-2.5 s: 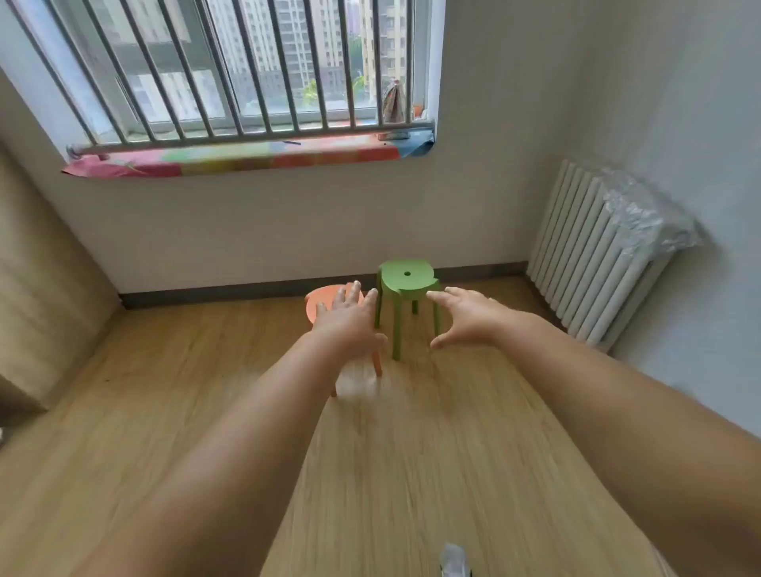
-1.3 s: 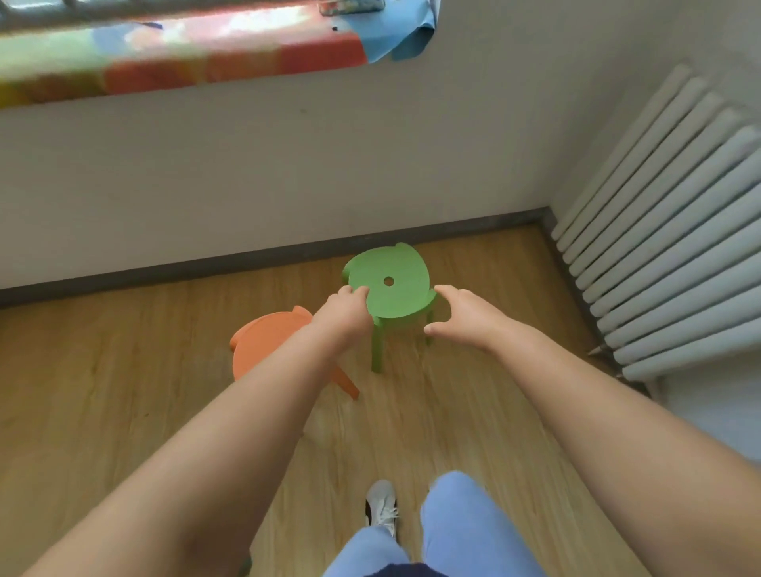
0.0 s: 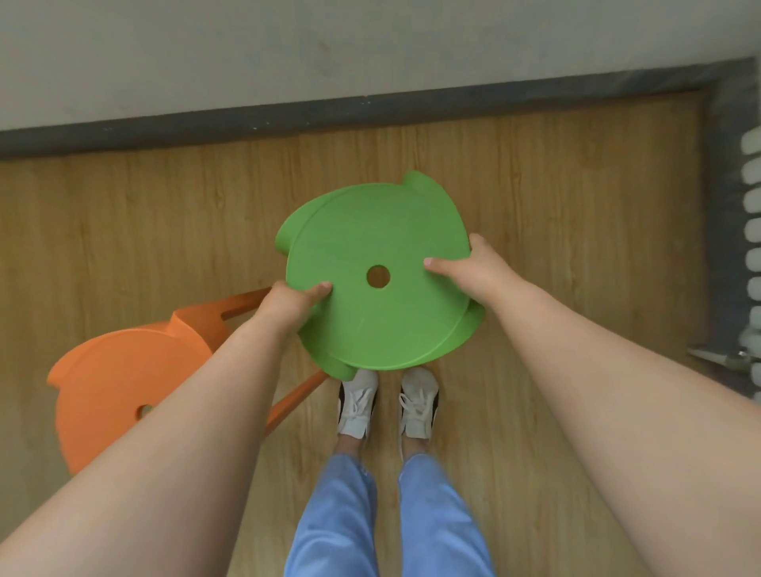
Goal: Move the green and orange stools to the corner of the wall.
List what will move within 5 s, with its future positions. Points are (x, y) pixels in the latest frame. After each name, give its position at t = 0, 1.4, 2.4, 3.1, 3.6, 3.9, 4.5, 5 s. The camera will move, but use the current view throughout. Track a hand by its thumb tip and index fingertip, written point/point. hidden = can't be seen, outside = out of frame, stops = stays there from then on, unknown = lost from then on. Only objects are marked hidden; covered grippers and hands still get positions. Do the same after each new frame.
green plastic stool: (378, 276) outside outside outside outside stops
left hand: (331, 279)/(300, 286) outside outside outside outside outside outside outside
right hand: (424, 262)/(451, 245) outside outside outside outside outside outside outside

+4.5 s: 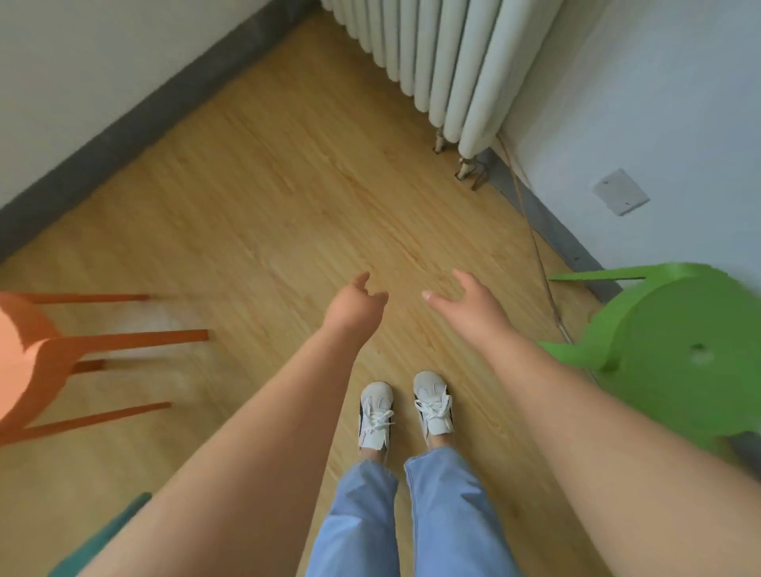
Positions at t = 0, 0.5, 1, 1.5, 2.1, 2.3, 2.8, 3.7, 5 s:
orange plastic stool: (24, 363) (24, 363) (24, 363) (24, 363) (21, 362) (22, 364) (58, 333) (306, 417) outside
left hand: (382, 289)/(364, 267) (154, 373)/(153, 367) outside outside outside outside outside (206, 435)/(232, 397) outside
right hand: (424, 291)/(453, 266) (184, 338)/(216, 300) outside/(0, 379) outside outside/(14, 305) outside/(21, 308) (14, 300)/(60, 282) (327, 444)/(381, 436) outside

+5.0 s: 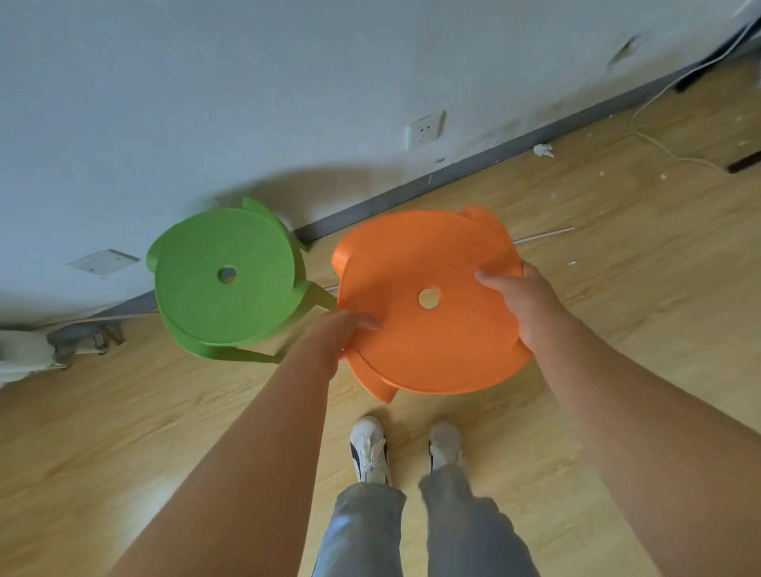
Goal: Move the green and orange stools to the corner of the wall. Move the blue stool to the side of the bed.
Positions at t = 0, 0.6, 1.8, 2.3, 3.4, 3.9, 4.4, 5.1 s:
orange plastic stool: (429, 299) (402, 197) (403, 207) (403, 207) hidden hidden hidden hidden
left hand: (379, 324)/(362, 312) (367, 221)/(355, 222) (342, 254)/(313, 263) outside outside outside outside outside
right hand: (472, 272)/(488, 260) (425, 176)/(441, 161) (380, 236)/(372, 205) outside/(215, 507) outside outside outside outside

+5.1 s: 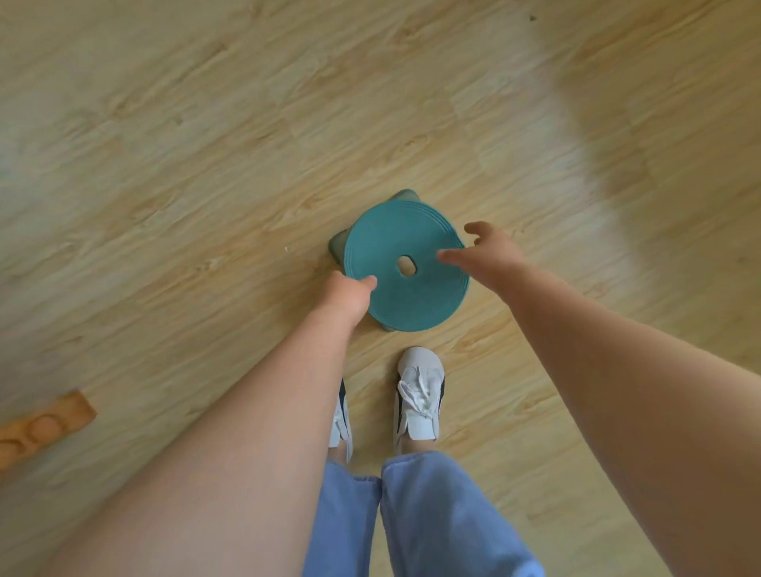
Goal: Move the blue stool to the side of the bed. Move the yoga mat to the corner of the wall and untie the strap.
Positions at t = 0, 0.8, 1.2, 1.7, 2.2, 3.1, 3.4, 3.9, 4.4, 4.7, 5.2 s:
small teal-blue stool: (405, 265) (377, 272) (182, 238) outside outside (97, 158) (107, 157) (107, 157) (107, 157) (107, 157) hidden
left hand: (375, 277)/(353, 280) (332, 284)/(304, 274) outside/(19, 264) outside outside outside outside unknown
right hand: (439, 252)/(467, 227) (382, 250)/(415, 227) (8, 174)/(151, 125) outside outside outside outside unknown

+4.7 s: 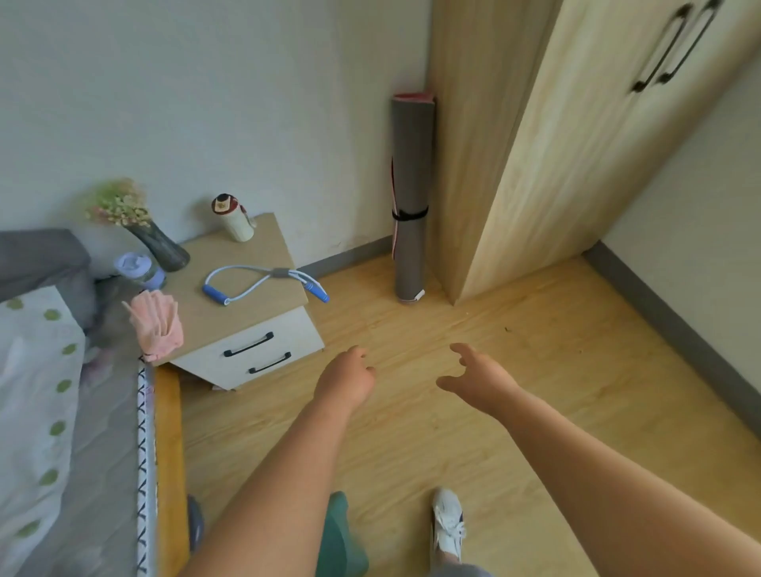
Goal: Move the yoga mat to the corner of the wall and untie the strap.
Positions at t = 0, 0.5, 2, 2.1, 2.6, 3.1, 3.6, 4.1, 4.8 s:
rolled gray and pink yoga mat: (410, 208) (410, 208) (413, 200) (415, 207) (421, 221) (460, 283) (592, 432) outside outside
black strap: (410, 215) (410, 215) (410, 220) (411, 226) (404, 239) (429, 295) (547, 422) outside outside
left hand: (367, 364)/(364, 349) (380, 223)/(384, 218) (380, 106)/(383, 105) (387, 107)/(388, 106) (393, 122)/(420, 116) (474, 190)/(484, 190) (679, 390)/(699, 395) outside unknown
right hand: (438, 382)/(452, 345) (423, 227)/(435, 207) (419, 120)/(414, 124) (421, 129)/(412, 136) (424, 156)/(427, 158) (485, 213)/(482, 207) (671, 431)/(672, 413) outside unknown

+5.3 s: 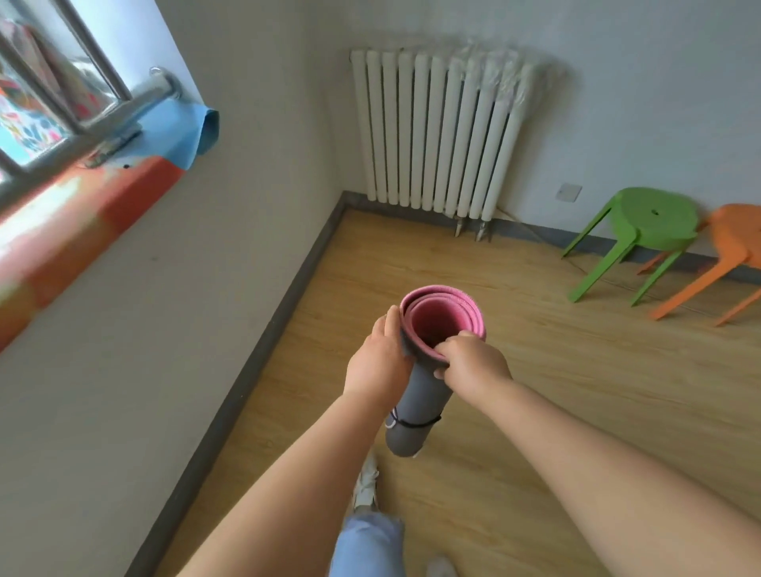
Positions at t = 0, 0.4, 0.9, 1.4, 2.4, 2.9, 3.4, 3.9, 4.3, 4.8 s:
rolled gray and pink yoga mat: (422, 387) (407, 278) (413, 216) (409, 234) (422, 290) (420, 289) stops
black strap: (414, 425) (388, 302) (383, 219) (387, 230) (417, 286) (415, 296) (415, 287) stops
left hand: (409, 350)/(401, 313) (411, 253)/(401, 255) (425, 202)/(418, 208) (429, 235)/(431, 231) (469, 292)/(472, 290) (422, 271)/(426, 268) (405, 277)/(405, 271) stops
right hand: (439, 364)/(437, 357) (423, 273)/(431, 274) (429, 219)/(431, 219) (442, 242)/(445, 237) (492, 294)/(500, 298) (459, 276)/(459, 270) (413, 286)/(413, 278) (419, 276)/(420, 277) (416, 274)/(416, 274) (412, 289)/(412, 279)

